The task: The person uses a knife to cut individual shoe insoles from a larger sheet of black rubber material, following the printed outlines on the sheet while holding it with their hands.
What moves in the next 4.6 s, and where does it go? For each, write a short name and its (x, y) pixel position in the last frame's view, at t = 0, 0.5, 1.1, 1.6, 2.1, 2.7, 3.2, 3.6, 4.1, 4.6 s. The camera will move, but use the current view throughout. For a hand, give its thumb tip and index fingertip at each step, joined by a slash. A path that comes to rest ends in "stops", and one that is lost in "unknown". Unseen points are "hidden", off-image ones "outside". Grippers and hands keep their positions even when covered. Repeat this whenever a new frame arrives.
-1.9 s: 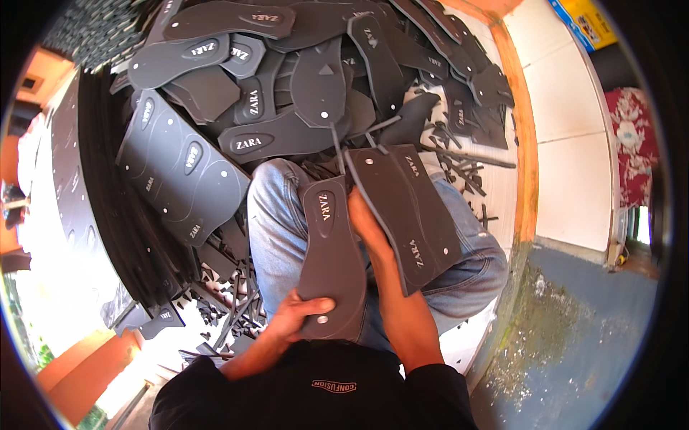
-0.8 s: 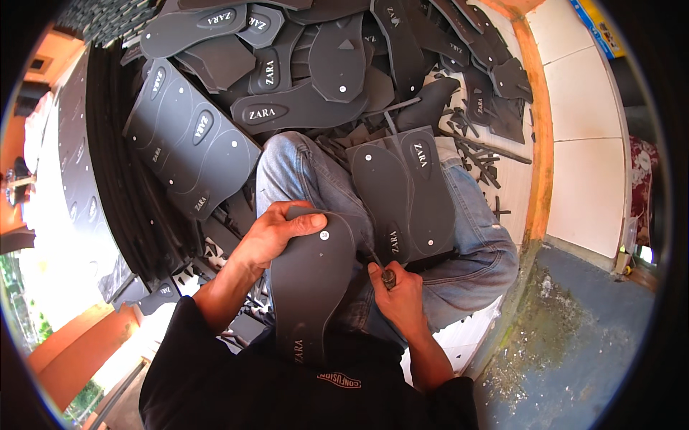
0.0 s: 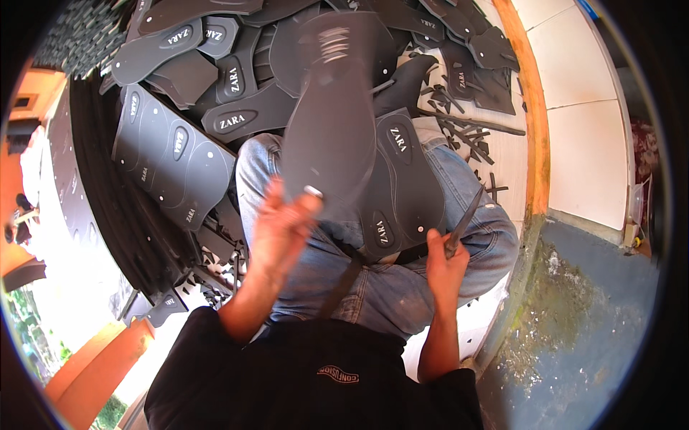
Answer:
knife: (463, 224) (431, 258) (426, 207) (386, 260) (378, 239) (466, 234) (430, 254) (415, 257) (421, 218) (447, 217)
black rubber insole: (332, 124) (381, 193) (350, 210) (325, 284) (329, 284) (374, 113) (379, 194) (360, 194) (315, 98) outside
left hand: (308, 195)/(304, 172) (410, 234)/(404, 218) (377, 267)/(375, 250) (334, 215)/(336, 221) (346, 226)/(350, 226) (327, 188)/(327, 171) (398, 232)/(397, 220) (387, 240)/(388, 228) (343, 167)/(341, 143) (358, 220)/(346, 207)
right hand: (432, 234)/(432, 253) (423, 270)/(428, 281) (394, 233)/(397, 249) (376, 266)/(391, 281) (371, 240)/(384, 249) (437, 241)/(440, 262) (422, 263)/(427, 280) (412, 269)/(417, 281) (406, 237)/(410, 247) (424, 235)/(422, 247)

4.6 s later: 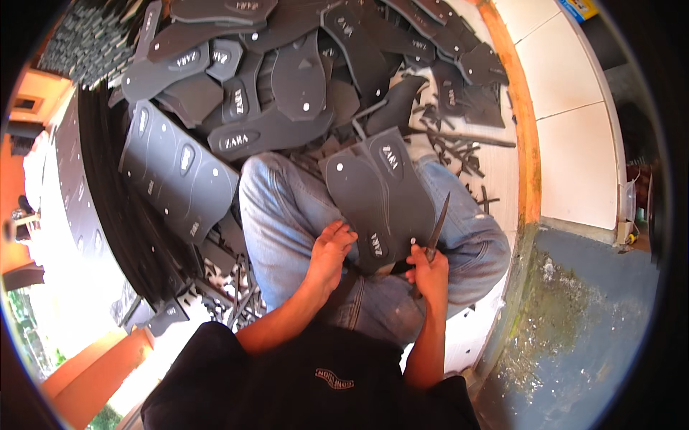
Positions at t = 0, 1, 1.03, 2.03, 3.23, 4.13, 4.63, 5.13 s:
knife: (438, 228) (425, 276) (423, 275) (398, 280) hidden (375, 192) (386, 279) (381, 265)
black rubber insole: hidden hidden hidden hidden hidden (312, 249) (325, 287) (331, 291)
black rubber insole sheet piece: (379, 199) (377, 204) (372, 204) (367, 202) (358, 200) (375, 194) stops
left hand: (352, 233)/(342, 222) (376, 238)/(378, 238) (374, 235)/(378, 235) (365, 236)/(366, 245) (360, 233)/(360, 249) (308, 299)/(312, 291) (332, 234)/(336, 237) (347, 249)/(348, 247)
right hand: (416, 246)/(415, 258) (403, 297)/(407, 294) (403, 298)/(406, 294) (398, 294)/(397, 295) (366, 228)/(372, 218) (337, 214)/(337, 227) (380, 283)/(392, 295) (372, 263)/(381, 271)

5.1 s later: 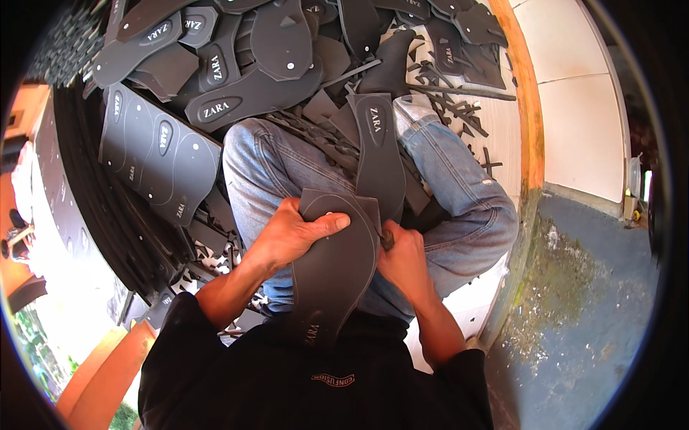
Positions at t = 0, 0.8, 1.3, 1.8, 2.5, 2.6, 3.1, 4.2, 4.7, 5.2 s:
knife: (383, 234) (465, 189) (431, 235) (436, 186) (382, 240) (382, 240) (386, 207) (404, 228) (429, 197) (437, 204)
black rubber insole: (332, 267) (358, 153) (379, 177) (339, 201) (322, 264) (323, 264) (329, 267) (343, 181) outside outside
left hand: (347, 218)/(347, 217) (381, 195)/(384, 178) (383, 210)/(386, 200) (354, 244)/(357, 235) (332, 187)/(331, 201) (334, 188)/(332, 202) (352, 199)/(346, 207) (372, 236)/(370, 223) (333, 84)/(314, 71) (358, 93)/(344, 89)
right hand: (373, 232)/(384, 241) (417, 203)/(417, 217) (424, 247)/(431, 263) (398, 215)/(399, 226) (373, 248)/(391, 262) (374, 248)/(390, 262) (370, 206)/(384, 215) (397, 230)/(403, 240) (409, 218)/(414, 235) (415, 218)/(415, 232)

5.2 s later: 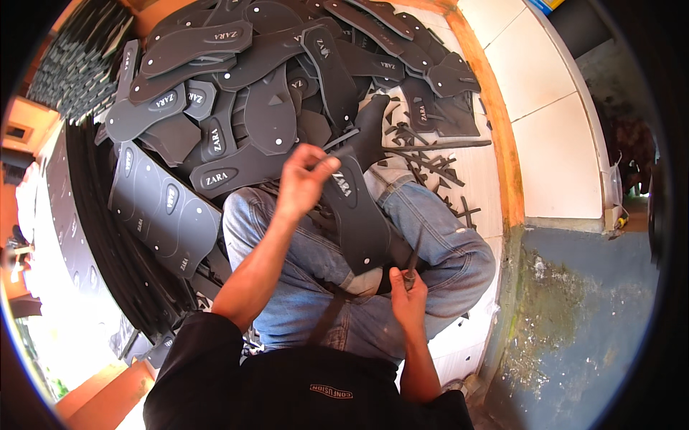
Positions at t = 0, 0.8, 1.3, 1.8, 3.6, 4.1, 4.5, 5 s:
knife: (415, 256) (377, 290) (449, 240) (430, 251) (404, 274) (403, 248) (389, 281) (369, 297)
black rubber insole sheet piece: (356, 215) (317, 315) (315, 175) (329, 223) (335, 236) (323, 253) (307, 265) (306, 316)
left hand: (337, 164)/(326, 161) (338, 257)/(331, 254) (266, 208)/(264, 200) (362, 262)/(363, 249) (376, 242)/(374, 238) (367, 276)/(363, 266) (279, 239)/(281, 234) (320, 254)/(314, 261)
right hand: (395, 270)/(396, 283) (366, 286)/(380, 296) (412, 252)/(409, 261) (387, 266)/(388, 282) (398, 285)/(403, 298) (394, 246)/(398, 252) (361, 311)/(366, 314) (363, 299)/(377, 311)

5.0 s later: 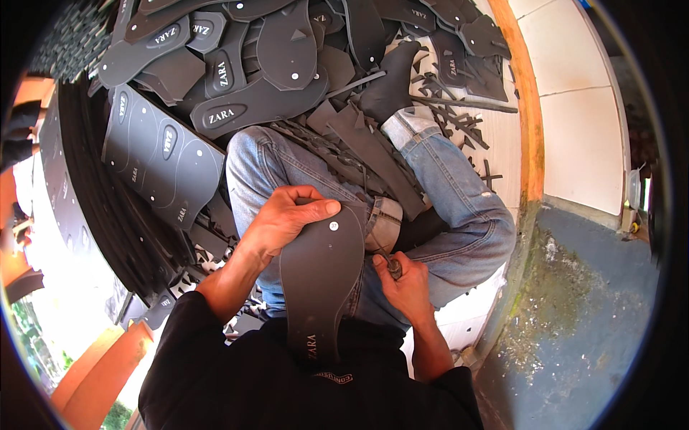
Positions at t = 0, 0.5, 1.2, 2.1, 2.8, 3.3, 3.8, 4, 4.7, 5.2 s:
knife: (384, 255) (415, 205) (450, 205) (421, 198) (421, 228) (427, 196) (478, 201) (465, 195) (365, 158) (497, 132)
black rubber insole sheet piece: (321, 277) (321, 246) (364, 175) (362, 181) (385, 168) (372, 188) (351, 189) outside outside outside
large black rubber sheet with four insole outlines: (163, 156) (163, 156) (163, 156) (163, 156) (163, 156) (163, 156) (163, 156) (163, 156) (213, 154) (338, 188)
left hand: (337, 204)/(329, 211) (288, 169)/(291, 176) (391, 205)/(389, 198) (382, 208)/(382, 198) (393, 188)/(392, 182) (391, 213)/(388, 204) (286, 165)/(290, 155) (177, 128)/(186, 109) (263, 205)/(276, 201) (206, 213)/(196, 195)
right hand: (378, 257)/(391, 272) (399, 196)/(406, 202) (418, 219)/(417, 238) (413, 199)/(418, 209) (415, 243)/(419, 256) (424, 194)/(429, 204) (448, 213)/(437, 222) (437, 207)/(430, 216) (334, 186)/(330, 187) (459, 162)/(455, 154)

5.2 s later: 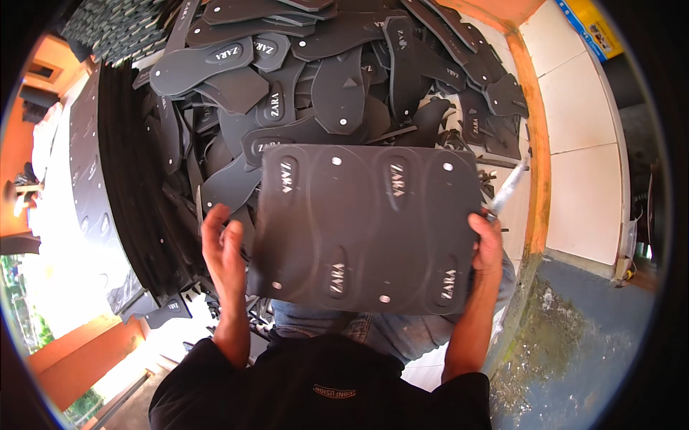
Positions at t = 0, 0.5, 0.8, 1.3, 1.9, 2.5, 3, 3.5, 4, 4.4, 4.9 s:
knife: (506, 190) (554, 199) (487, 227) (519, 244) (519, 276) (414, 310) (399, 321) (396, 314) (392, 315) (387, 309) hidden
large black rubber sheet with four insole outlines: (364, 228) (410, 224) (368, 167) (411, 234) (406, 195) (418, 229) (417, 230) (413, 229) (407, 231) stops
left hand: (244, 231)/(235, 212) (329, 259)/(338, 248) (385, 266)/(380, 245) (302, 208)/(320, 203) (332, 261)/(348, 255) (366, 262)/(367, 255) (369, 272)/(368, 266) (364, 276)/(365, 277) (362, 279)/(362, 279) stops
right hand: (471, 215)/(469, 208) (538, 212)/(518, 204) (470, 243)/(454, 232) (488, 285)/(481, 261) (497, 279)/(486, 282) (399, 326)/(402, 321) (393, 340)/(392, 335) (390, 331)/(387, 329) (386, 318)/(384, 319) (382, 306)/(381, 304) (375, 288)/(379, 270)

